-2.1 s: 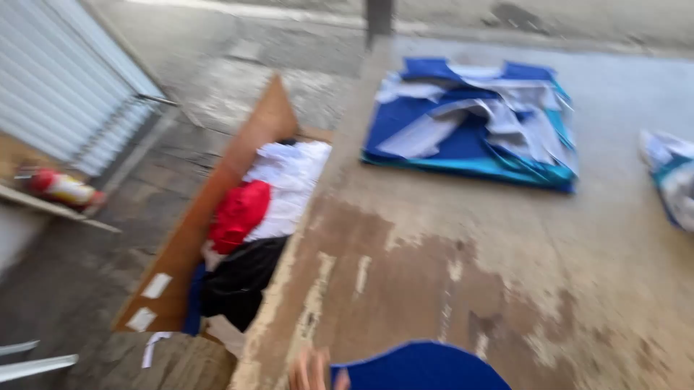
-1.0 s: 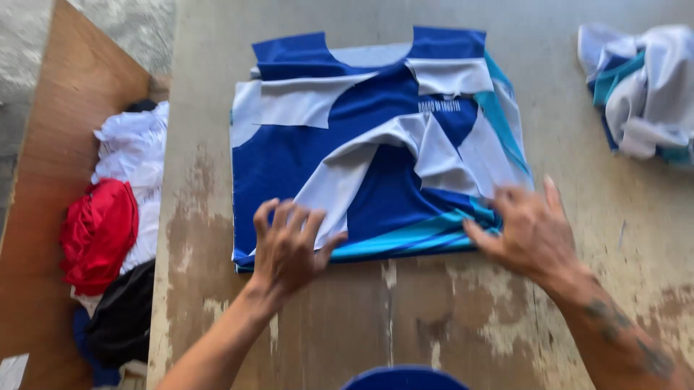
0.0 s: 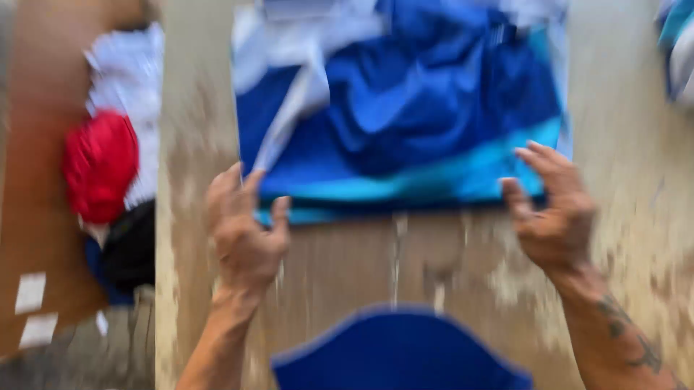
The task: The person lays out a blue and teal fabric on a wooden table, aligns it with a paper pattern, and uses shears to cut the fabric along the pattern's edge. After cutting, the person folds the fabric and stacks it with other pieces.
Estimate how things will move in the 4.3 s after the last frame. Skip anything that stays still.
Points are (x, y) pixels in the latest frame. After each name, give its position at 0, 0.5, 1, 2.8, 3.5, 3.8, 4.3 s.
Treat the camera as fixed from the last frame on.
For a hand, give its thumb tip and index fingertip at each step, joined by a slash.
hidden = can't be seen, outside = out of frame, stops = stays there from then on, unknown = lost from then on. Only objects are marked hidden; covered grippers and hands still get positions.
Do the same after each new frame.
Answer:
curved blue sleeve piece with teal cuff: (399, 355) (395, 372) (433, 189) (427, 128) stops
blue and teal fabric rectangle with white border: (681, 60) (681, 60) (681, 60) (679, 197) (507, 337) (502, 333) (410, 382)
left hand: (282, 199)/(260, 173) outside (297, 168)/(301, 143) (538, 316)/(544, 275) (429, 300)/(429, 267) (415, 339)/(431, 309) (320, 373)/(289, 359)
right hand: (506, 181)/(521, 155) outside (596, 142)/(587, 140) (632, 370)/(666, 321) outside outside/(535, 379) outside

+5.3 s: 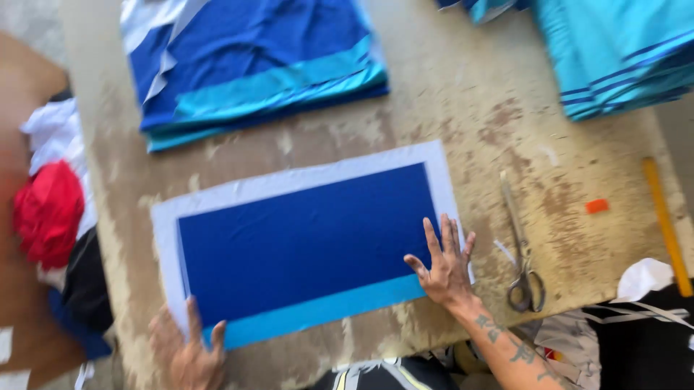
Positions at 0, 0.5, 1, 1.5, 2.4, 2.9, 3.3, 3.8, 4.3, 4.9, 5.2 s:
blue and teal fabric rectangle with white border: hidden outside outside (434, 318) (307, 377) outside (338, 336) (348, 263) (395, 249) (337, 211) (318, 118)
right hand: (405, 254)/(426, 217) outside outside (446, 235)/(464, 199) (351, 350)/(349, 345) (383, 381)/(371, 372) (468, 294)/(450, 283) (411, 294)/(383, 271) unknown

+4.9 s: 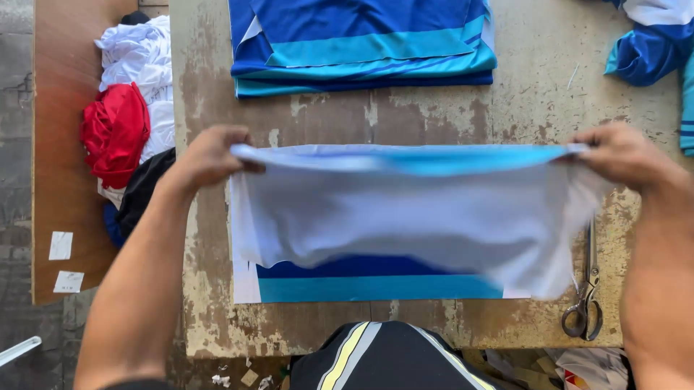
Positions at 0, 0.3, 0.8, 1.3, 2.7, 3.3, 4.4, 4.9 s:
blue and teal fabric rectangle with white border: (412, 206) (423, 114) (381, 201) (370, 234) (373, 245) (378, 235) (379, 238) (390, 232)
left hand: (261, 167)/(252, 158) (196, 93)/(182, 91) (243, 243)/(252, 228) (252, 279)/(242, 255) (255, 289)/(241, 278) (251, 291)/(238, 280) (291, 232)/(267, 202) (289, 228)/(263, 201)
right hand: (562, 152)/(561, 153) (607, 104)/(614, 101) (536, 227)/(527, 215) (533, 250)/(551, 242) (528, 279)/(552, 270) (524, 287)/(550, 283) (509, 186)/(519, 192) (490, 200)/(503, 189)

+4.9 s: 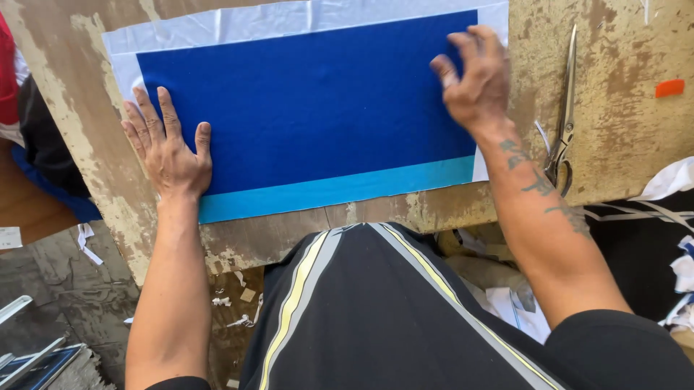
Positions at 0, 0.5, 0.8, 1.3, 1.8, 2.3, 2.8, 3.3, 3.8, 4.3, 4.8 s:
blue and teal fabric rectangle with white border: hidden hidden hidden outside outside (409, 155) (415, 179) (321, 161) (336, 141) (343, 76) (298, 47)
left hand: (205, 123)/(160, 92) (209, 124)/(169, 88) (202, 147)/(155, 113) (217, 149)/(173, 119) (369, 92)/(335, 21) (420, 145)/(393, 130) (348, 205)/(329, 173) (275, 183)/(265, 171) (201, 102)/(201, 74) (179, 63)/(171, 44) (91, 96)/(78, 64)
right hand: (447, 49)/(463, 30) (416, 78)/(440, 32) (491, 36)/(525, 1) outside outside (403, 183)/(458, 114) (456, 114)/(450, 101) unknown

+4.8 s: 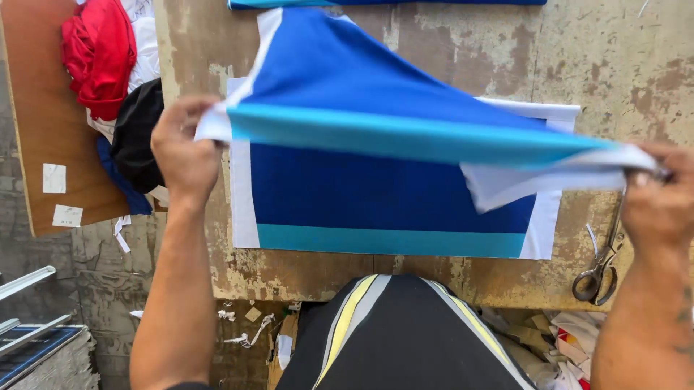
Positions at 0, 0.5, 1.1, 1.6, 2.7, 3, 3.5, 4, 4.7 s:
blue and teal fabric rectangle with white border: (390, 108) (410, 203) (407, 105) (385, 158) (382, 173) (391, 171) (394, 168) (410, 164) (410, 167)
left hand: (210, 117)/(213, 92) (251, 124)/(263, 127) (246, 146)/(227, 125) (234, 191)/(207, 174) (245, 220)/(226, 207) (246, 220)/(225, 209) (243, 218)/(225, 205) (270, 106)/(271, 100) (253, 101)/(247, 95)
right hand: (644, 149)/(649, 141) (576, 137)/(563, 135) (581, 176)/(576, 160) (571, 200)/(563, 187) (543, 231)/(564, 225) (540, 238)/(557, 233) (538, 234)/(561, 229) (543, 114)/(555, 115) (537, 117)/(555, 112)

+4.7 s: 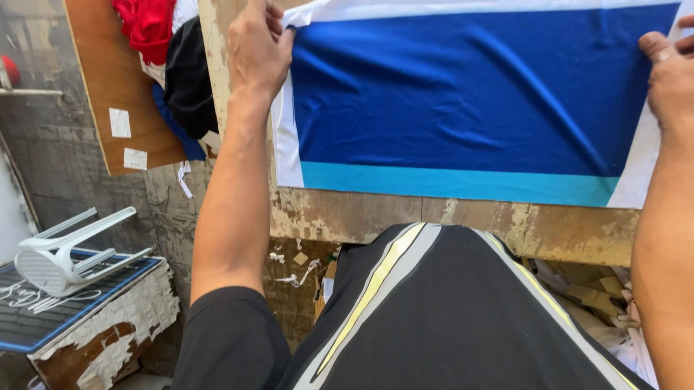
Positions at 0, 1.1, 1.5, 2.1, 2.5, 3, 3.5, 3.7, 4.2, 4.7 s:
curved blue sleeve piece with teal cuff: hidden hidden hidden hidden outside outside outside (458, 37) (450, 106) (448, 118)
left hand: (287, 29)/(280, 21) (359, 101)/(330, 47) (288, 44)/(266, 15) (346, 92)/(327, 43) outside outside outside (332, 97)/(345, 87) (343, 162)/(351, 158) (349, 183)/(353, 171)
right hand: (648, 31)/(676, 22) (571, 81)/(631, 27) (572, 77)/(632, 20) (578, 82)/(643, 27) outside outside outside (597, 92)/(597, 101) (560, 174)/(563, 171) (552, 184)/(554, 181)

